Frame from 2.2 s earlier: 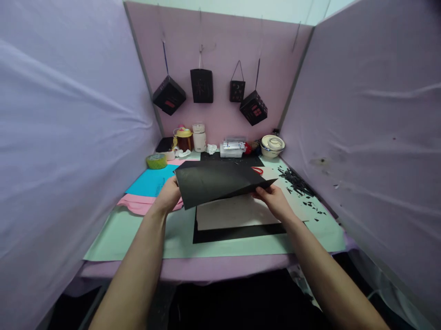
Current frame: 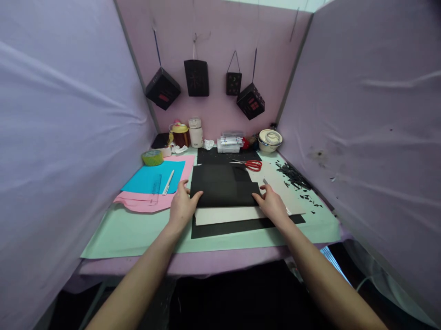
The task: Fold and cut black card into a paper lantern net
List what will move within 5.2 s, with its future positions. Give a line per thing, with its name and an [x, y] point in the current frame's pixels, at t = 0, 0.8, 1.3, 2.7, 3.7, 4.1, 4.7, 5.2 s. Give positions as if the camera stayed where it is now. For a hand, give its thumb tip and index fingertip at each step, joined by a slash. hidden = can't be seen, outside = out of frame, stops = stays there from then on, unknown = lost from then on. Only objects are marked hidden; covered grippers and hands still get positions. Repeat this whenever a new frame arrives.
pink craft knife: [267, 185] [267, 185] [267, 185] [295, 196] [287, 223] [280, 228] stops
left hand: [201, 191]/[189, 180] [235, 227]/[231, 199] [226, 228]/[212, 197] [251, 211]/[245, 193] [242, 220]/[246, 208] [239, 222]/[243, 208] [239, 221]/[242, 208] [243, 220]/[244, 205]
right hand: [255, 194]/[260, 189] [231, 220]/[228, 203] [251, 224]/[255, 202] [301, 191]/[294, 185] [292, 230]/[285, 218] [283, 233]/[275, 228] [288, 234]/[278, 228] [282, 230]/[272, 226]

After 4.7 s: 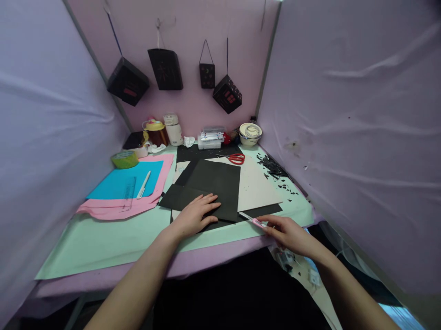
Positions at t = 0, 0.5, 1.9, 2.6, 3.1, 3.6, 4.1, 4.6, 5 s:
pink craft knife: [256, 221] [254, 221] [249, 212] [255, 213] [254, 216] [252, 215] [246, 216] [242, 217] [241, 217]
right hand: [262, 226]/[255, 221] [257, 222]/[249, 219] [256, 215]/[249, 210] [262, 214]/[255, 210] [255, 217]/[251, 214] [255, 217]/[251, 213] [255, 218]/[247, 215] [251, 222]/[243, 216] [251, 222]/[242, 215]

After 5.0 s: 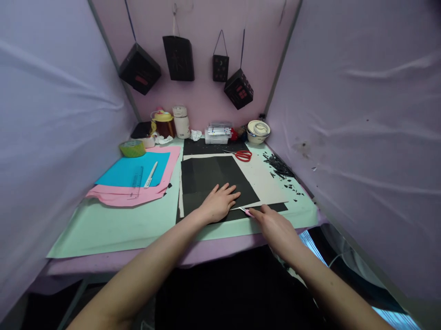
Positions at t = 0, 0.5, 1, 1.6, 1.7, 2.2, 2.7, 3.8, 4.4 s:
black card sheet: [216, 182] [213, 183] [213, 182] [207, 183] [207, 183] [198, 178] [199, 178] [202, 180] [202, 181]
pink craft knife: [248, 213] [247, 212] [247, 213] [257, 218] [254, 217] [229, 225] [235, 223] [241, 216] [243, 213]
left hand: [234, 202]/[240, 194] [235, 200]/[239, 192] [235, 200]/[239, 192] [218, 194]/[229, 192] [214, 200]/[226, 200] [218, 187]/[226, 182] [222, 187]/[227, 181] [229, 214]/[235, 205] [228, 214]/[235, 206]
right hand: [257, 218]/[248, 211] [258, 218]/[248, 211] [258, 219]/[248, 211] [262, 222]/[252, 216] [259, 221]/[250, 212] [241, 239]/[229, 223] [244, 233]/[235, 219] [252, 229]/[242, 215] [250, 219]/[241, 211]

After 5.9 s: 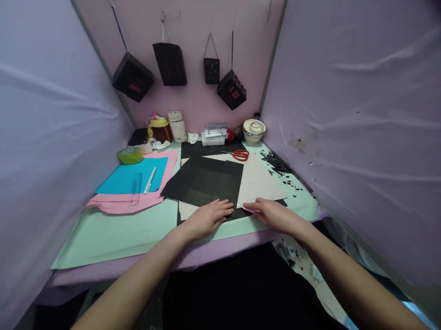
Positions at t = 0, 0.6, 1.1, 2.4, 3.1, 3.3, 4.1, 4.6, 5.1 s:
black card sheet: [205, 182] [206, 183] [209, 186] [240, 172] [235, 169] [236, 175] [240, 138] [200, 138] [211, 176]
pink craft knife: [248, 210] [262, 213] [265, 178] hidden hidden hidden [258, 190] [258, 190] [258, 184]
left hand: [225, 217]/[236, 213] [225, 219]/[237, 213] [174, 177]/[162, 170] [175, 174]/[181, 166] [185, 181]/[180, 171] [185, 181]/[181, 171] [228, 193]/[218, 165] [194, 174]/[203, 174] [211, 215]/[216, 213]
right hand: [253, 211]/[242, 208] [268, 218]/[256, 210] [266, 186]/[266, 176] [264, 166]/[255, 168] [265, 169]/[252, 174] [265, 171]/[254, 174] [263, 121]/[253, 121] [247, 176]/[249, 167] [267, 189]/[268, 190]

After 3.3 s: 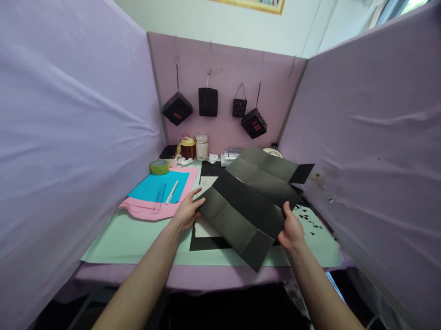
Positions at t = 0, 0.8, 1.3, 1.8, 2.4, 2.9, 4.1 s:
black card sheet: [255, 200] [265, 168] [227, 162] [232, 197] stops
pink craft knife: hidden [277, 218] [277, 218] [275, 212] [284, 238] [282, 242] [274, 241]
left hand: [207, 198]/[203, 188] [246, 217]/[240, 188] [216, 193]/[223, 194] [229, 235]/[232, 235] [256, 265]/[253, 226] stops
right hand: [284, 200]/[272, 202] [288, 158]/[277, 155] [265, 203]/[267, 194] [283, 220]/[284, 221] [294, 246]/[290, 241] [293, 251]/[288, 247] [286, 252]/[279, 242]

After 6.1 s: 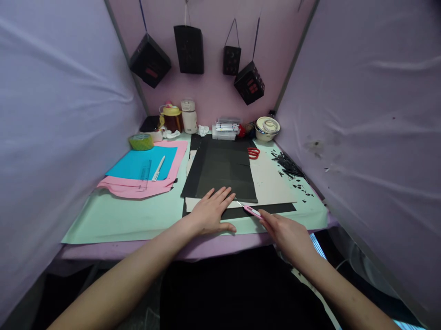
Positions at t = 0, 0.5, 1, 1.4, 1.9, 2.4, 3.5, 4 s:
pink craft knife: [253, 212] [252, 212] [250, 213] [249, 215] [248, 216] [248, 218] [277, 184] [275, 181]
right hand: [263, 220]/[259, 214] [263, 221]/[260, 214] [258, 223]/[257, 215] [258, 224]/[257, 216] [258, 227]/[258, 218] [259, 229]/[258, 221] [272, 194]/[274, 199] [260, 194]/[270, 198]

